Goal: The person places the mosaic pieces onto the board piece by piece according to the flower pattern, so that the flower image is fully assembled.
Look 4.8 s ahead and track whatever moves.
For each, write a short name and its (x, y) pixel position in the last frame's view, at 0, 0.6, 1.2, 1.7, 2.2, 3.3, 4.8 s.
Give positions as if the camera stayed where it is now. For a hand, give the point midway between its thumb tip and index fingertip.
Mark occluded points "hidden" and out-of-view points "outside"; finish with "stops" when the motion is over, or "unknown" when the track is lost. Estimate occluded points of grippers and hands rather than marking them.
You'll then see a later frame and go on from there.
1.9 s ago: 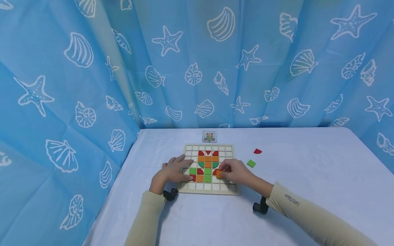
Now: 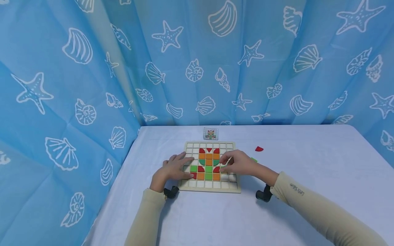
red quarter-circle tile: (259, 148) (259, 148) (259, 148) (259, 149) (260, 147) (258, 143) (230, 167)
right hand: (222, 165) (239, 154) (254, 147) (257, 148) (257, 148) (256, 145) (231, 165)

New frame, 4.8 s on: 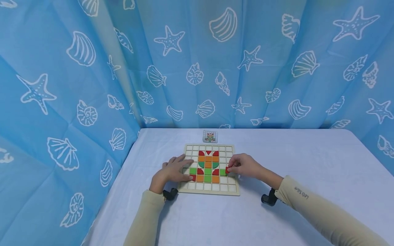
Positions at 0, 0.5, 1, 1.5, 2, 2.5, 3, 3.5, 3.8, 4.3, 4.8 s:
red quarter-circle tile: (229, 169) (226, 178) stops
right hand: (230, 167) (226, 174) (225, 175) (225, 177) (227, 172) (238, 158) (248, 158) (249, 163) stops

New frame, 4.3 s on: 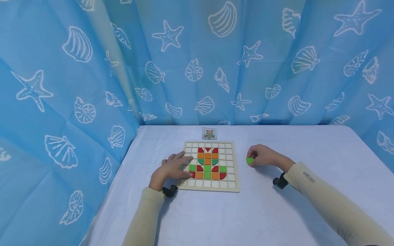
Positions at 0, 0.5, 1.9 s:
green square tile: (250, 161) (249, 159) (209, 176)
right hand: (250, 161) (248, 159) (210, 169)

